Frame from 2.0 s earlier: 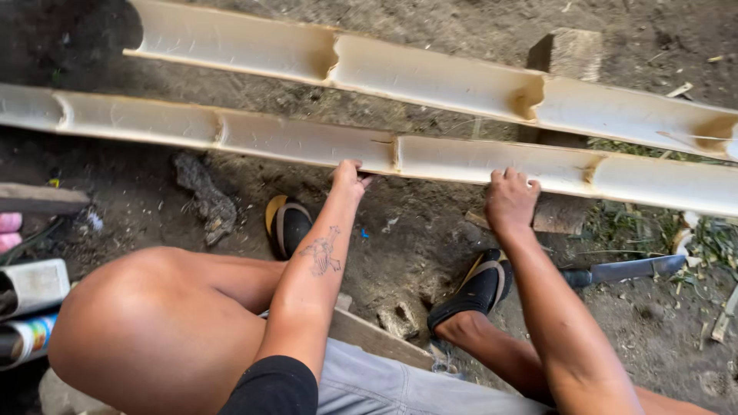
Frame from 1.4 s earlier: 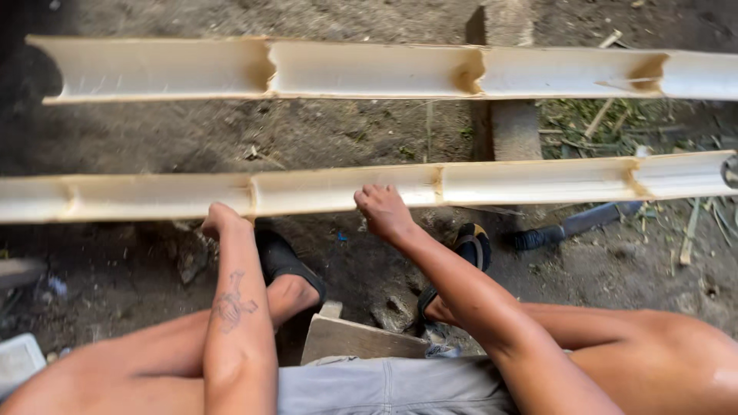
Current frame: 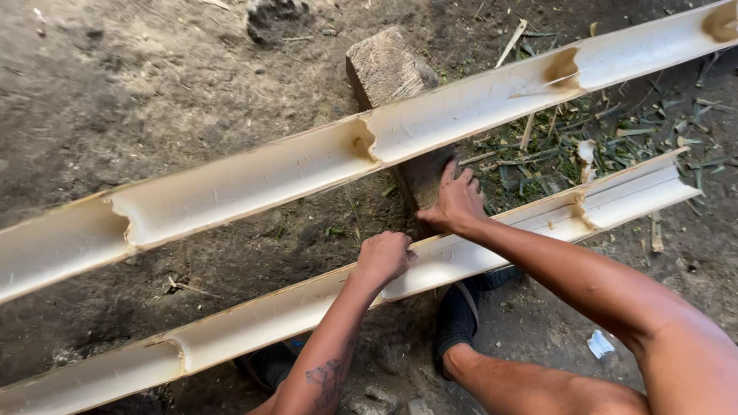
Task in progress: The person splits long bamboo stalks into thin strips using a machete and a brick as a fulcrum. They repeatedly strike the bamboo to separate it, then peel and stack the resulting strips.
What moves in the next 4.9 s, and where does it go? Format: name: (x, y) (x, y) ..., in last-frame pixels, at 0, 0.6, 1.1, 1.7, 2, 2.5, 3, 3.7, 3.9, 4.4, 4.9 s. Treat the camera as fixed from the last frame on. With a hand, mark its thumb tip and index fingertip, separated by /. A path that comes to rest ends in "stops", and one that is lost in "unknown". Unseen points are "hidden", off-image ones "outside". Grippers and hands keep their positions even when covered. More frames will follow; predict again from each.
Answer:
split bamboo length, pale inside: (334, 295) (281, 292) (253, 333) (268, 384) (268, 365) (274, 351) (267, 355) outside stops
thin green bamboo strip: hidden hidden hidden hidden hidden hidden hidden (298, 297) (279, 355) outside (183, 350)
left hand: (414, 253)/(404, 252) (326, 266)/(326, 261) (330, 277)/(324, 274) (354, 285)/(349, 279) (356, 295)/(353, 289) (353, 302)/(353, 296) (353, 300)/(353, 293) (258, 353)/(206, 310) (279, 372)/(259, 361) outside (306, 322)/(310, 338)
right hand: (418, 214)/(458, 155) (454, 173)/(474, 131) (488, 259)/(483, 236) (583, 299)/(583, 275) (495, 289)/(488, 271) (420, 282)/(401, 277) (417, 279)/(412, 263) (416, 242)/(414, 236) (422, 329)/(423, 311) outside (415, 322)/(439, 313)

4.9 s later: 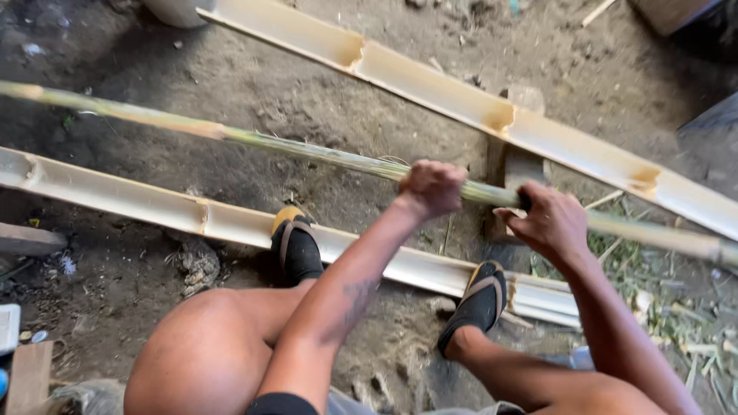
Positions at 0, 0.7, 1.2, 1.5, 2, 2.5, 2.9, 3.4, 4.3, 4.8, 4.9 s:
split bamboo length, pale inside: (254, 228) (318, 251) (328, 256) (317, 252) (317, 252) (317, 252) (317, 252) (317, 252) (335, 248) stops
thin green bamboo strip: (369, 165) (412, 161) stops
thin green bamboo strip: hidden hidden hidden (355, 249) (388, 231) (417, 167) (394, 158) (387, 156) (404, 169) stops
left hand: (460, 173)/(449, 187) (397, 253)/(399, 251) (384, 262)/(390, 262) (391, 261)/(394, 259) (378, 232)/(381, 226) (416, 154)/(405, 165) (373, 131)/(343, 154) (407, 155)/(407, 166) (402, 262)/(402, 254) (394, 264)/(399, 263) (398, 263)/(398, 264)
right hand: (507, 207)/(521, 209) (491, 269)/(481, 254) (521, 284)/(508, 281) (521, 277)/(519, 273) (535, 226)/(513, 180) (513, 170)/(526, 171) (545, 146)/(562, 158) (533, 209)/(551, 199) (517, 293)/(509, 283) (527, 279)/(522, 274) (528, 278)/(526, 272)

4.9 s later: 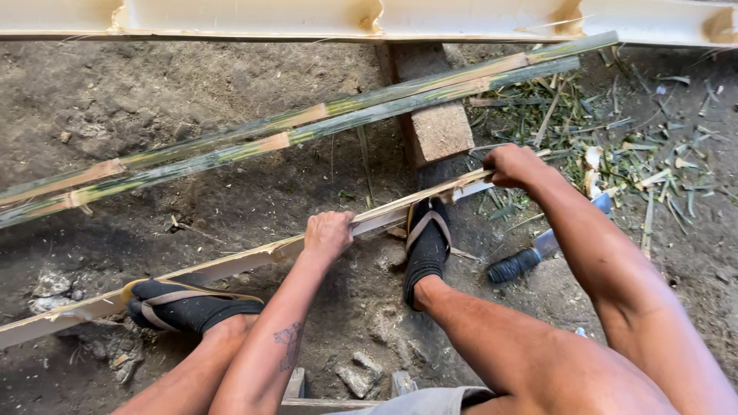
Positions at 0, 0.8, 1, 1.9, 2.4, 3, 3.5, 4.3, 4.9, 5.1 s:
split bamboo length, pale inside: (254, 259) (178, 306) (178, 306) (178, 306) (252, 248) (262, 235) (248, 251) (259, 229) (262, 237) (263, 235)
thin green bamboo strip: hidden (307, 209) (294, 165) (273, 162) (262, 126) stops
left hand: (347, 229)/(348, 229) (329, 206)/(303, 210) (280, 156)/(270, 186) (297, 137)/(301, 149) (351, 227)/(344, 201) (335, 212)/(339, 198) (354, 225)/(349, 218) (356, 191)/(353, 184) (376, 209)/(370, 228) (374, 203)/(363, 226)
right hand: (491, 184)/(488, 178) (528, 65)/(521, 77) (598, 35)/(578, 33) (531, 138)/(531, 91) (485, 174)/(481, 160) (485, 157)/(514, 147) (490, 191)/(484, 175) (501, 143)/(498, 136) (467, 204)/(482, 200) (463, 207)/(473, 205)

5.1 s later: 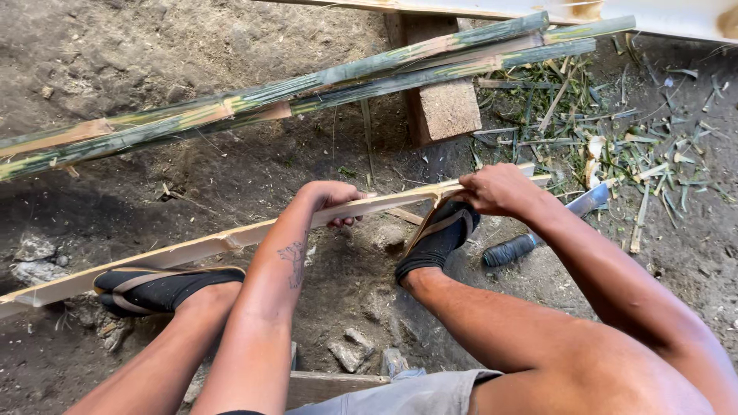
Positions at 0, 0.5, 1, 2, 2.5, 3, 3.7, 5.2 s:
split bamboo length, pale inside: (254, 234) (231, 265) (231, 265) (231, 265) (231, 265) (231, 265) (267, 198) (237, 150)
wide hollow bamboo half: (553, 9) (553, 9) (553, 9) (553, 9) (553, 9) (553, 9) (553, 9) outside
thin green bamboo strip: (300, 92) (300, 92) (300, 92) (300, 92) (300, 92) (300, 92) (300, 92) (155, 111)
thin green bamboo strip: (291, 108) (291, 108) (291, 108) (291, 108) (291, 108) (291, 108) (291, 108) (255, 130)
thin green bamboo strip: (274, 91) (274, 91) (274, 91) (274, 91) (274, 91) (274, 91) (274, 91) (224, 119)
thin green bamboo strip: hidden (275, 251) (274, 181) (175, 179) (220, 130) (243, 130) (223, 131) (215, 134)
left hand: (366, 197)/(355, 220) (365, 219)/(348, 224) (317, 164)/(318, 160) (223, 140)/(227, 153) (223, 106)/(225, 115) (235, 128)/(227, 121) (296, 202)/(291, 177) (149, 139)/(169, 133)
right hand: (455, 200)/(465, 198) (452, 218)/(453, 212) (447, 79)/(456, 92) (556, 89)/(562, 93) (497, 70)/(507, 68) (467, 83)/(479, 70) (426, 153)/(428, 153) (320, 36)/(317, 12)

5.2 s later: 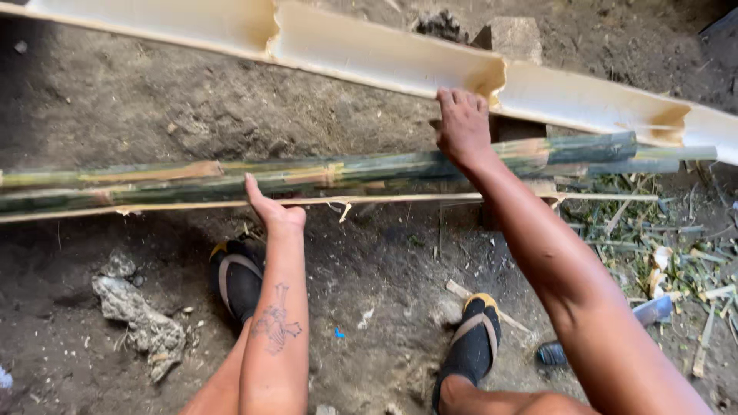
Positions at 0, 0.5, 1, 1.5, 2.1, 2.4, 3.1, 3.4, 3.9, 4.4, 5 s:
split bamboo length, pale inside: (323, 202) (332, 176) (372, 166) stops
wide hollow bamboo half: (404, 63) (400, 22) (391, 151) (476, 230) (561, 249) (569, 261) (615, 254) (591, 252) (592, 250) (600, 260) (594, 240)
machete with black handle: (640, 316) (640, 316) (640, 316) (640, 316) (640, 316) (699, 369) (619, 383) (564, 390) (587, 384) (594, 395) (602, 348)
thin green bamboo strip: (277, 167) (290, 155) hidden hidden hidden hidden hidden hidden hidden hidden hidden
thin green bamboo strip: (323, 174) (327, 158) hidden hidden hidden hidden hidden hidden hidden hidden hidden
thin green bamboo strip: (306, 182) (311, 166) hidden hidden hidden hidden hidden hidden hidden hidden hidden
left hand: (245, 176)/(260, 170) (240, 150)/(247, 160) (213, 184)/(246, 169) (270, 254)/(280, 243) (434, 267)/(438, 266) (493, 299)/(495, 301) (388, 277)/(383, 269) (386, 280)/(386, 276) (385, 273)/(383, 270) (390, 274)/(386, 273) (400, 273)/(405, 291)
right hand: (436, 117)/(440, 96) (477, 61)/(471, 53) (465, 186)/(462, 176) (529, 264)/(527, 257) (576, 328)/(607, 338) (599, 331)/(601, 331) (658, 360)/(629, 324) (616, 369)/(608, 351) (621, 356)/(621, 347) (620, 374)/(617, 359) (637, 350)/(635, 336)

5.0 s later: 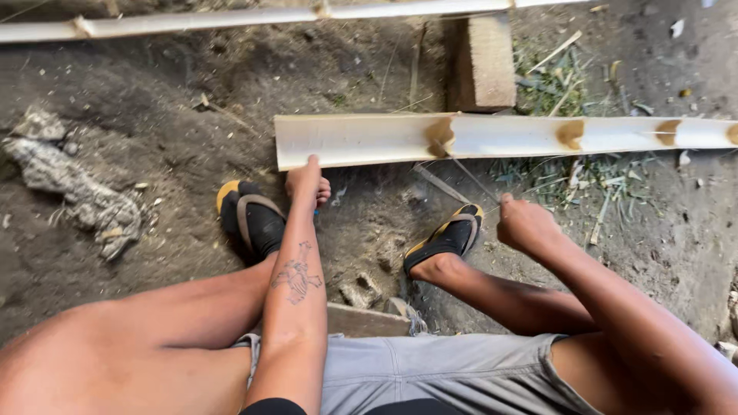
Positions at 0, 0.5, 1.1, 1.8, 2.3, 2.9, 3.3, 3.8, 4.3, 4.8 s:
wide hollow bamboo half: (496, 136) (496, 141) (496, 144) (501, 145) (509, 138) (481, 143) (442, 141) (423, 156) (405, 154) (405, 156)
machete with black handle: (484, 188) (477, 194) (474, 201) (415, 207) (450, 200) (489, 190) (485, 180) (525, 206) (496, 205) (491, 209)
left hand: (319, 157)/(323, 179) (315, 131)/(316, 132) (309, 128)/(311, 128) (316, 121)/(317, 123) (320, 122)/(320, 123) (259, 124)/(269, 129) (380, 166)/(379, 150) (328, 184)/(335, 180) (316, 178)/(324, 172) (315, 182)/(324, 174)
right hand: (510, 223)/(511, 214) (493, 227)/(494, 221) (507, 225)/(505, 215) (491, 209)/(488, 200) (495, 192)/(494, 189) (531, 221)/(529, 206) (521, 208)/(521, 196) (553, 223)/(552, 219) (525, 213)/(524, 210) (510, 228)/(513, 221)

